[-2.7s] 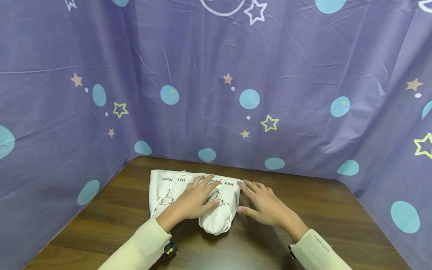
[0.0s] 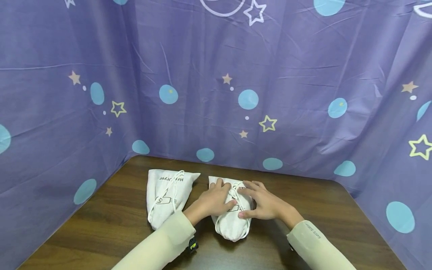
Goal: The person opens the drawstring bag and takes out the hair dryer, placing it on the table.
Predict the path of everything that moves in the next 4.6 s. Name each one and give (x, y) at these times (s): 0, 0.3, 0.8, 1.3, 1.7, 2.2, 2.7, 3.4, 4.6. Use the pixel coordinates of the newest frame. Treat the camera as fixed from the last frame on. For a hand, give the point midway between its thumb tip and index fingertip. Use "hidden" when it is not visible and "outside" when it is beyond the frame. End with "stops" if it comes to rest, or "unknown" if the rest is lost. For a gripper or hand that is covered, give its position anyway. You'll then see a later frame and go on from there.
white drawstring bag: (232, 207) (238, 209) (241, 210) (241, 209) (241, 209) (242, 209) (243, 202) (243, 196) (244, 192)
left hand: (229, 194) (234, 196) (236, 196) (234, 211) (226, 235) (224, 235) (226, 219) (228, 207) (233, 202)
right hand: (234, 202) (239, 204) (243, 205) (242, 207) (240, 220) (240, 223) (240, 217) (243, 210) (249, 204)

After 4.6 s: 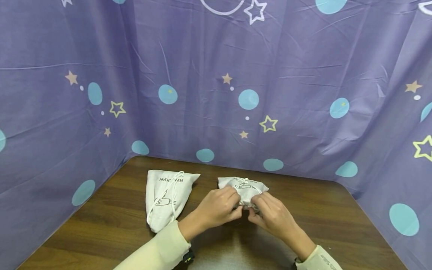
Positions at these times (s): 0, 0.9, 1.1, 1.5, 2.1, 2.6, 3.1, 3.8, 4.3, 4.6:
left hand: (233, 204) (233, 199) (231, 199) (230, 200) (232, 201) (228, 199) (231, 195) (225, 207) (225, 210) (218, 209)
right hand: (249, 206) (247, 203) (242, 202) (244, 201) (245, 202) (246, 201) (244, 201) (248, 215) (247, 215) (255, 218)

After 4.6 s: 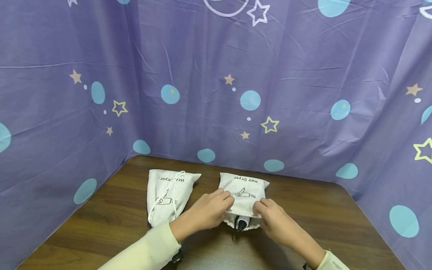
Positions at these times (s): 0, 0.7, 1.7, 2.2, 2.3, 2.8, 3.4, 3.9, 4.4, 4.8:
white hair dryer with black cord: (242, 223) (242, 223) (242, 223) (242, 223) (242, 223) (242, 223) (242, 223) (242, 223) (247, 226) (251, 223)
left hand: (219, 209) (218, 214) (214, 223) (218, 217) (221, 212) (226, 195) (226, 179) stops
right hand: (256, 218) (251, 220) (266, 217) (261, 226) (259, 227) (246, 242) (239, 233) (240, 229) (239, 225) (242, 222)

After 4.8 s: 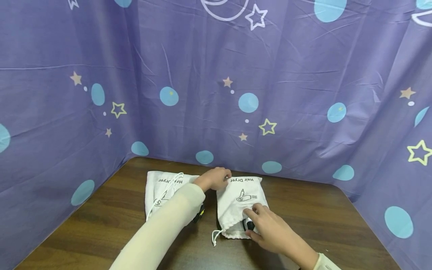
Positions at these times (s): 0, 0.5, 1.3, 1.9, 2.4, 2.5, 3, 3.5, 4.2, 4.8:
white drawstring bag: (241, 205) (242, 204) (247, 201) (246, 200) (243, 199) (244, 199) (247, 202) (248, 202) stops
white hair dryer with black cord: (249, 224) (252, 222) (258, 213) (260, 210) (266, 211) (266, 211) (268, 208) (271, 209) (278, 212) (276, 210)
left hand: (224, 180) (220, 181) (210, 182) (208, 181) (205, 183) (207, 184) (215, 197) (211, 196) (217, 205) (217, 204)
right hand: (240, 223) (242, 221) (249, 215) (257, 211) (263, 211) (263, 211) (264, 210) (268, 212) (274, 214) (274, 208)

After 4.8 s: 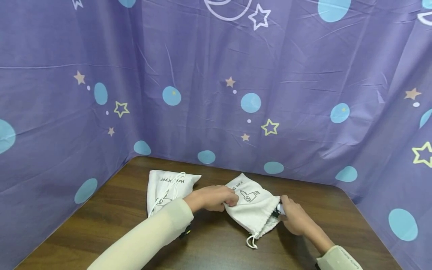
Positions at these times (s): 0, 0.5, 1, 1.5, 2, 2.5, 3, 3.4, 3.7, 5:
white drawstring bag: (252, 204) (249, 204) (248, 205) (245, 202) (246, 205) (244, 207) (240, 209) (240, 211) (239, 213) (233, 212)
white hair dryer with black cord: (278, 211) (276, 212) (276, 211) (272, 211) (271, 214) (273, 214) (273, 213) (273, 211) (274, 212) (268, 210)
left hand: (218, 205) (212, 200) (218, 209) (211, 206) (211, 206) (226, 199) (236, 189) (237, 188) (232, 186) (236, 190)

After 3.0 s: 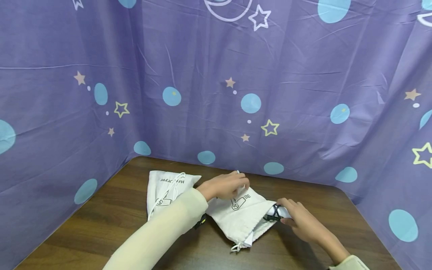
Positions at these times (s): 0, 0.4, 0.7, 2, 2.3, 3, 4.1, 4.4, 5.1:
white drawstring bag: (240, 210) (240, 212) (239, 214) (233, 212) (232, 213) (228, 211) (223, 209) stops
left hand: (236, 189) (237, 189) (232, 187) (236, 191) (234, 189) (230, 188) (234, 234) stops
right hand: (273, 212) (271, 210) (272, 212) (280, 213) (281, 213) (289, 212) (288, 211) stops

